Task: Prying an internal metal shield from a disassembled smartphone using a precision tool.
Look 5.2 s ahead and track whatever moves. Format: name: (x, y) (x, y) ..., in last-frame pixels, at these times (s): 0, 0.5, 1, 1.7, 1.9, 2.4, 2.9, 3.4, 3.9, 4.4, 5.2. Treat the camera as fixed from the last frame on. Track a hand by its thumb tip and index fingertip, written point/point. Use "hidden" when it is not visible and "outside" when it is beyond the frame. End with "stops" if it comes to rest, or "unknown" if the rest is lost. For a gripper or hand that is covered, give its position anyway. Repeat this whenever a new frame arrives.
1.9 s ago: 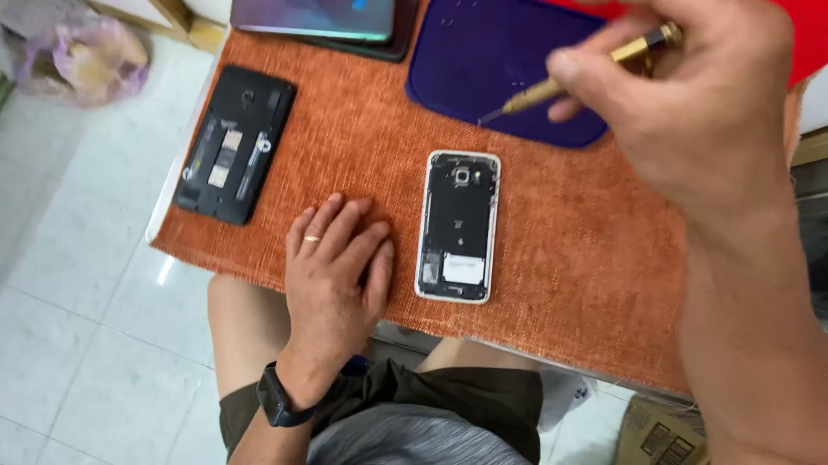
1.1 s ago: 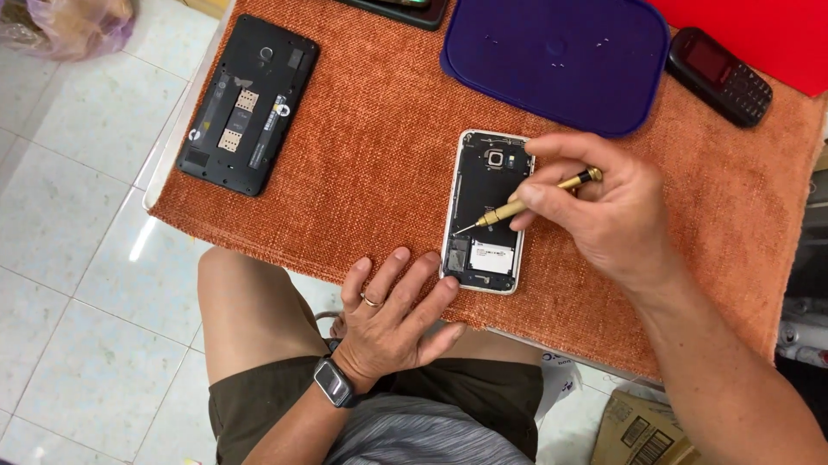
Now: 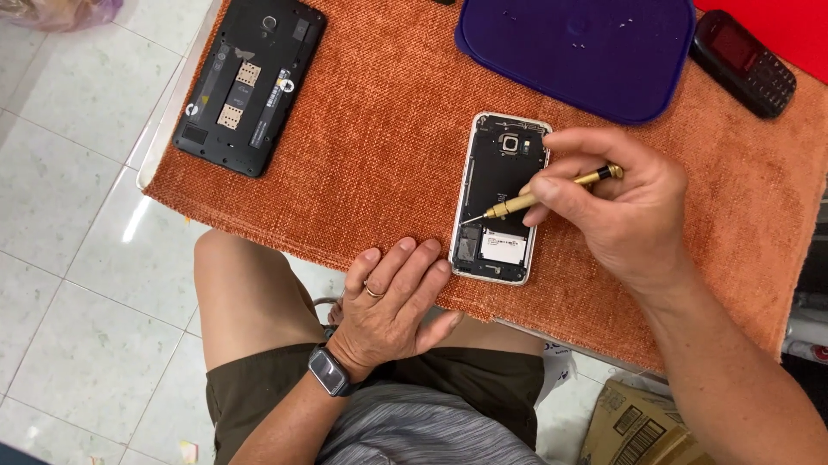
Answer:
right hand: (535, 186)/(543, 145) (532, 185)/(540, 146) (530, 188)/(540, 144) (525, 191)/(535, 159) (518, 196)/(523, 167) (449, 203)/(453, 209) (441, 200)/(465, 199) (448, 220)/(410, 208) (461, 212)/(413, 217) (445, 217)/(458, 233) (455, 229)/(420, 209)

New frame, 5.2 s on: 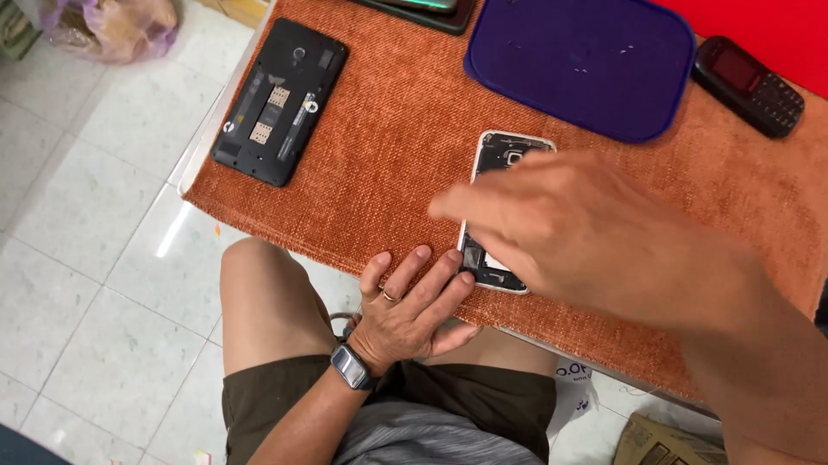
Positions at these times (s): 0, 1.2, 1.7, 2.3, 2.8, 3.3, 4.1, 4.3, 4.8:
left hand: (480, 329)/(469, 276) (429, 215)/(414, 218) (425, 209)/(418, 219) (411, 208)/(408, 193) (406, 206)/(408, 191) (393, 189)/(388, 191) (416, 210)/(437, 169) (418, 215)/(433, 199) (419, 211)/(444, 179)
right hand: (464, 230)/(433, 211) (480, 210)/(476, 190) (489, 240)/(443, 213) (490, 241)/(442, 218) (470, 215)/(455, 180) (483, 246)/(435, 217) (467, 225)/(410, 193) (472, 206)/(457, 187) (452, 221)/(424, 206)

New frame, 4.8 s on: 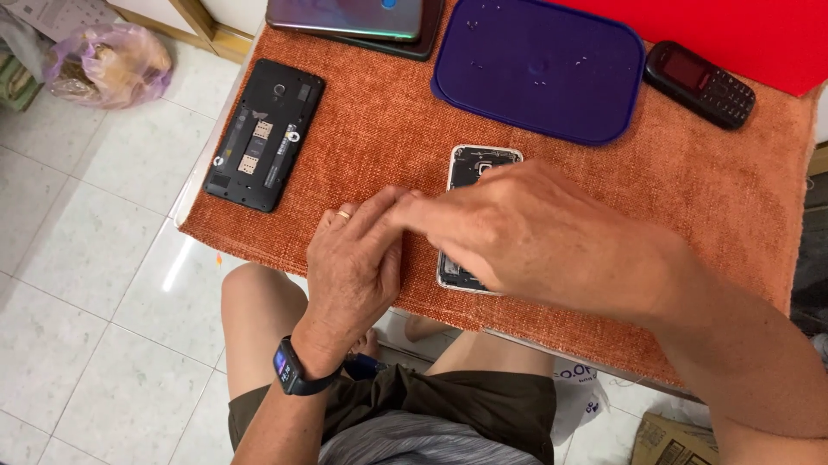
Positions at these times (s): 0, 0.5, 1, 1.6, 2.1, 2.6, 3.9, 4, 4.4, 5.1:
left hand: (396, 225)/(417, 194) (438, 246)/(418, 203) (457, 298)/(428, 198) (442, 302)/(433, 205) (458, 305)/(435, 219) (482, 300)/(448, 187) (471, 304)/(442, 202) stops
right hand: (419, 231)/(392, 219) (428, 226)/(408, 218) (424, 287)/(436, 268) (455, 280)/(411, 266) (438, 228)/(426, 219) (466, 214)/(429, 196) (450, 227)/(412, 198) (450, 208)/(422, 188) (464, 237)/(406, 218) (464, 237)/(407, 221)

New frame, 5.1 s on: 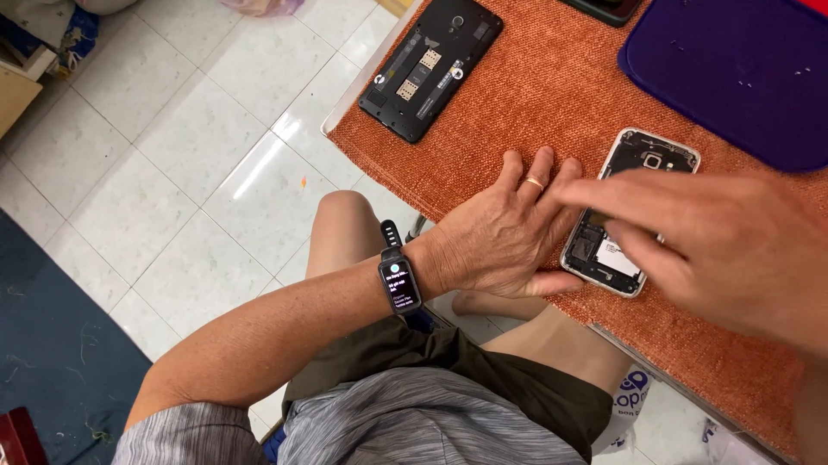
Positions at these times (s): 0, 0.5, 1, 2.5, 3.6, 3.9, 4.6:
left hand: (581, 297)/(577, 186) (583, 293)/(583, 184) (583, 296)/(579, 185) (601, 279)/(582, 199) (602, 280)/(582, 198) (598, 281)/(582, 196) (595, 286)/(583, 202)
right hand: (611, 223)/(554, 188) (601, 181)/(587, 162) (607, 227)/(555, 192) (605, 170)/(610, 181) (610, 193)/(577, 154) (602, 188)/(583, 148) (620, 200)/(586, 158)

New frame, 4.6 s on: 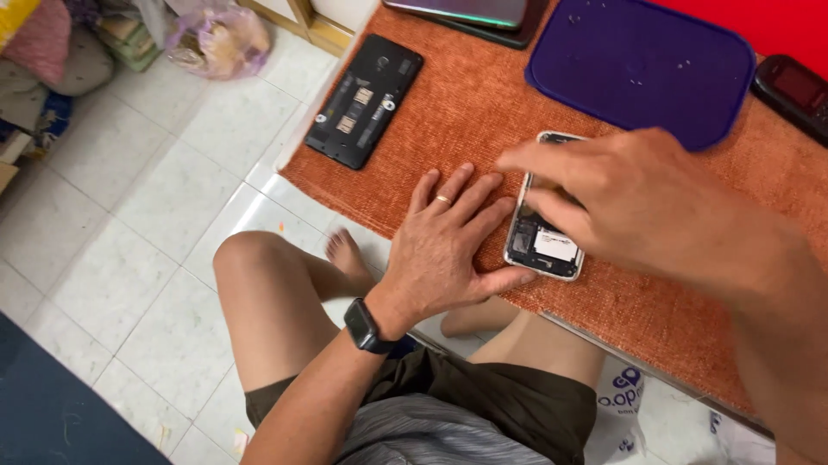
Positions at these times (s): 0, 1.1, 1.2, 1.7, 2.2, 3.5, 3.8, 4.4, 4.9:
gold precision screwdriver: (550, 199) hidden hidden hidden (561, 173) (554, 174) (562, 169) (555, 181) (550, 189)
left hand: (534, 275)/(513, 202) (538, 269)/(515, 194) (538, 268)/(513, 197) (540, 271)/(508, 211) (536, 274)/(510, 193) (530, 276)/(507, 193) (531, 280)/(501, 191) (533, 259)/(514, 194) (485, 240)/(499, 242)
right hand: (535, 194)/(502, 161) (526, 193)/(472, 172) (524, 203)/(481, 169) (510, 189)/(521, 191) (548, 230)/(482, 198) (510, 232)/(503, 201) (536, 209)/(512, 208) (543, 211)/(493, 177) (543, 191)/(515, 154)

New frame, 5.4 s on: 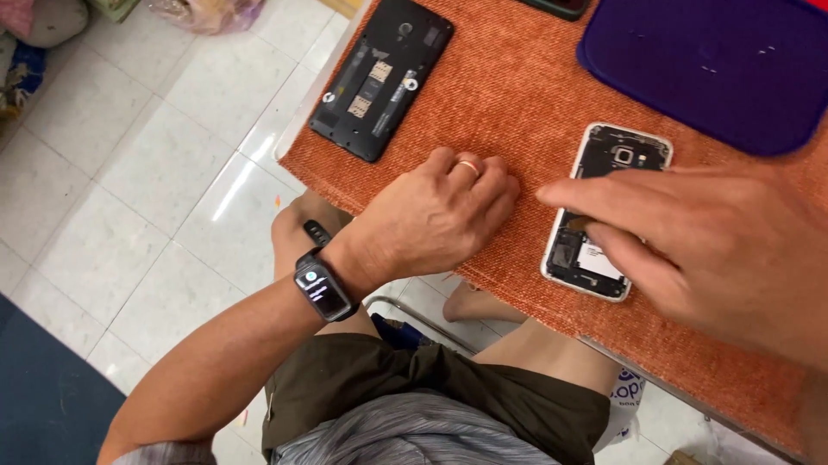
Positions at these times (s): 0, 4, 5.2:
left hand: (507, 207)/(509, 178) (489, 331)/(476, 324) (558, 318)/(556, 269)
right hand: (593, 224)/(543, 189) (626, 206)/(556, 178) (581, 209)/(546, 179)

